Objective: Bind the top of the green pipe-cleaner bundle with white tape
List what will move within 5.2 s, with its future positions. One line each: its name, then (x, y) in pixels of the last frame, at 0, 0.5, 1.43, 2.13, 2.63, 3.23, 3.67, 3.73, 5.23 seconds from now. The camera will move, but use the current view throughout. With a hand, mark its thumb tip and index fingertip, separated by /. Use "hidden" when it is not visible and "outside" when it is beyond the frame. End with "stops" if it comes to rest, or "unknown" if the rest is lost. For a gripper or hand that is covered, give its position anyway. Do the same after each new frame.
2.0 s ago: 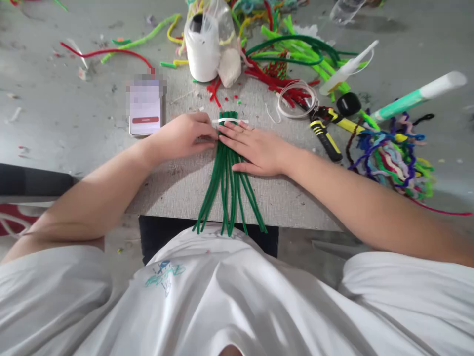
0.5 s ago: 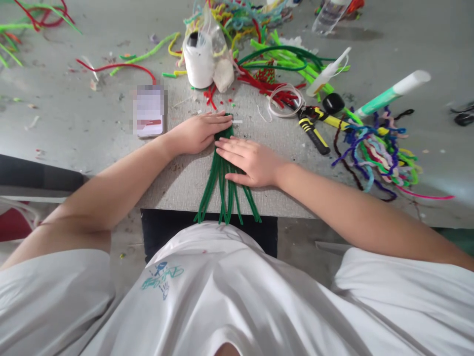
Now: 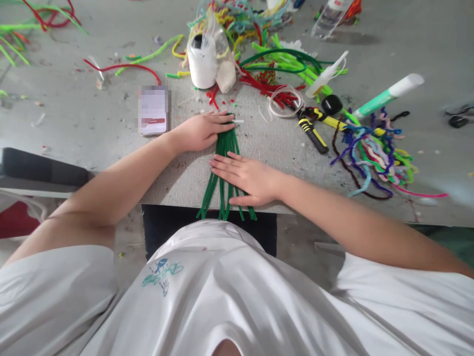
left hand: (214, 134)/(236, 126) (224, 139)/(234, 107) (214, 147)/(222, 144) (216, 144)/(223, 141) unknown
right hand: (223, 201)/(206, 171) (237, 130)/(227, 121) (215, 128)/(218, 107) (214, 126)/(216, 119) (223, 115)/(223, 115) (228, 116)/(226, 119) (227, 115)/(224, 120) (229, 115)/(225, 119) (220, 122)/(228, 117)

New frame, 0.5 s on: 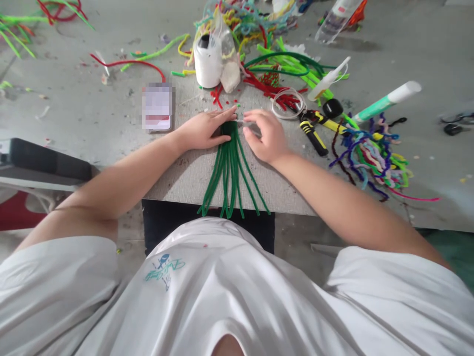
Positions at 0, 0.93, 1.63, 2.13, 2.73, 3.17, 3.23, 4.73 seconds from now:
left hand: (226, 139)/(237, 108) (217, 146)/(225, 144) (219, 143)/(226, 140) unknown
right hand: (240, 130)/(231, 120) (218, 127)/(222, 107) (218, 125)/(219, 119) (226, 115)/(226, 115) (231, 115)/(229, 119) (230, 115)/(227, 120) (232, 115)/(228, 119) (223, 122)/(232, 117)

